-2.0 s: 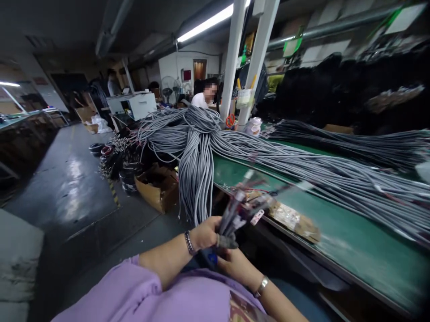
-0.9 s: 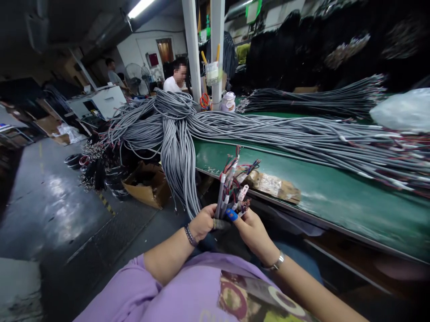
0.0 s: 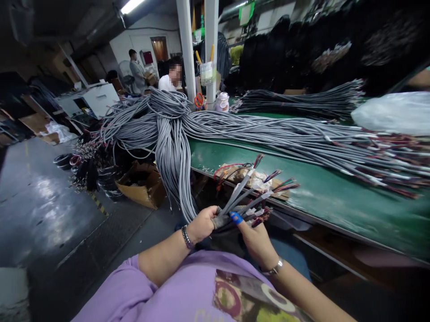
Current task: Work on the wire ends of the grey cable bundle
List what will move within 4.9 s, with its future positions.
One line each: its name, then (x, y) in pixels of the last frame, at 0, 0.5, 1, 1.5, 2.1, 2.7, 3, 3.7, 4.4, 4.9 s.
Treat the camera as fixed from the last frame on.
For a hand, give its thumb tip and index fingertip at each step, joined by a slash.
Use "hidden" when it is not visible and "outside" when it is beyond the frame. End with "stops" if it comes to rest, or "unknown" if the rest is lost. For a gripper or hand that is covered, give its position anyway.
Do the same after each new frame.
bundle of grey cables with coloured wire ends: (232, 211) (218, 220) (198, 220) (216, 222) (218, 226) (220, 231) (220, 225) (226, 213) (191, 211) (207, 208)
left hand: (232, 222)/(225, 220) (203, 195)/(206, 201) (180, 230)/(176, 235) (212, 236)/(209, 234) (192, 239)/(193, 239) (167, 214)/(175, 217) (206, 231)/(206, 230) (234, 244)/(237, 217) (205, 209)/(205, 219) (222, 213)/(220, 219)
right hand: (230, 212)/(230, 212) (246, 205)/(244, 216) (240, 214)/(237, 212) (233, 215)/(233, 220) (244, 207)/(231, 202) (238, 215)/(236, 220) (233, 217)/(228, 213) (220, 220)/(220, 220) (209, 218)/(204, 212) (223, 214)/(223, 216)

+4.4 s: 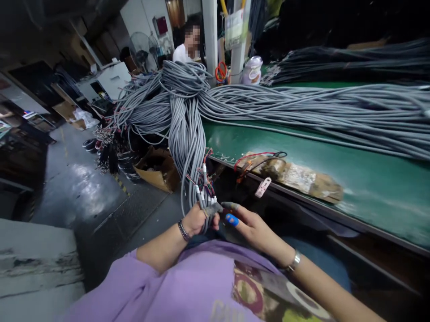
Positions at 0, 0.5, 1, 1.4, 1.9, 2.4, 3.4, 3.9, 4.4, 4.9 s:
bundle of grey cables with coloured wire ends: (206, 205) (225, 203) (231, 202) (233, 204) (222, 203) (221, 201) (229, 205) (221, 201) (225, 203) (226, 204)
left hand: (222, 205)/(221, 214) (242, 211)/(239, 216) (253, 213)/(244, 216) (253, 218)/(242, 219) (245, 207)/(238, 209) (243, 205)/(239, 210) (252, 215)/(243, 217) (246, 208)/(238, 212) (248, 211)/(239, 213) (250, 213)/(240, 216)
right hand: (226, 215)/(220, 208) (243, 212)/(243, 214) (251, 213)/(247, 221) (245, 209)/(250, 212) (247, 206)/(248, 211) (244, 221)/(246, 226) (251, 212)/(254, 218) (247, 210)/(251, 218) (244, 208)/(247, 212) (251, 210)/(248, 208)

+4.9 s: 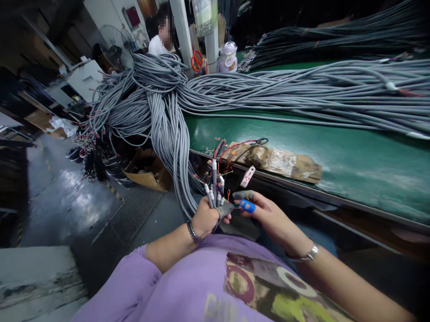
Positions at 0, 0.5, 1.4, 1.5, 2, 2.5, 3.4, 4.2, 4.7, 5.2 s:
bundle of grey cables with coloured wire ends: (214, 199) (215, 199) (225, 186) (225, 187) (225, 187) (220, 190) (218, 193) (219, 189) (219, 189) (217, 195)
left hand: (237, 205)/(229, 209) (238, 204)/(231, 209) (244, 197)/(239, 198) (245, 197)/(240, 198) (246, 199)/(239, 201) (243, 196)/(235, 202) (242, 199)/(234, 204) (241, 189)/(237, 199) (243, 192)/(237, 201) (241, 200)/(235, 207)
right hand: (237, 203)/(236, 199) (234, 197)/(239, 203) (256, 167)/(242, 182) (254, 166)/(240, 180) (260, 166)/(242, 179) (254, 172)/(247, 182) (260, 167)/(245, 177) (255, 167)/(242, 176) (259, 169)/(242, 175) (243, 199)/(240, 201)

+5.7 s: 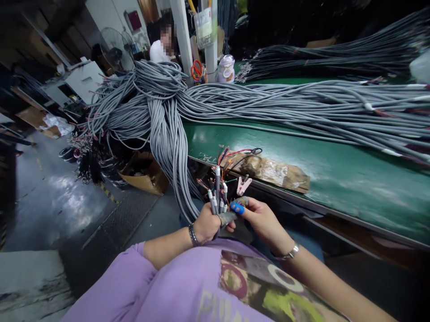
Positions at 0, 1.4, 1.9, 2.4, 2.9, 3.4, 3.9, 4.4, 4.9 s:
bundle of grey cables with coloured wire ends: (217, 205) (213, 200) (219, 193) (219, 196) (218, 196) (217, 198) (219, 204) (224, 206) (219, 200)
left hand: (240, 212)/(233, 218) (236, 207)/(228, 209) (243, 200)/(236, 204) (242, 203)/(234, 207) (242, 200)/(236, 205) (240, 203)/(235, 209) (242, 210)/(235, 215) (248, 220)/(237, 220) (243, 207)/(236, 217)
right hand: (232, 206)/(235, 210) (257, 190)/(239, 197) (248, 175)/(239, 182) (253, 174)/(240, 184) (247, 176)/(239, 183) (256, 181)/(240, 188) (240, 204)/(235, 208) (233, 209)/(237, 215) (242, 206)/(242, 209)

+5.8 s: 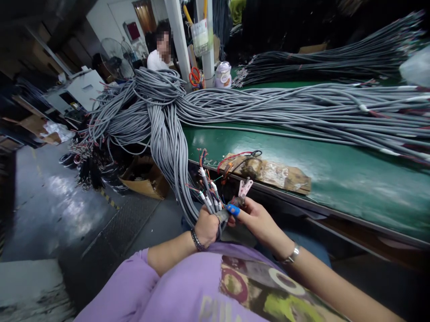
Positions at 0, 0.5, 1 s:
right hand: (228, 206)/(232, 209) (232, 206)/(235, 213) (254, 190)/(241, 199)

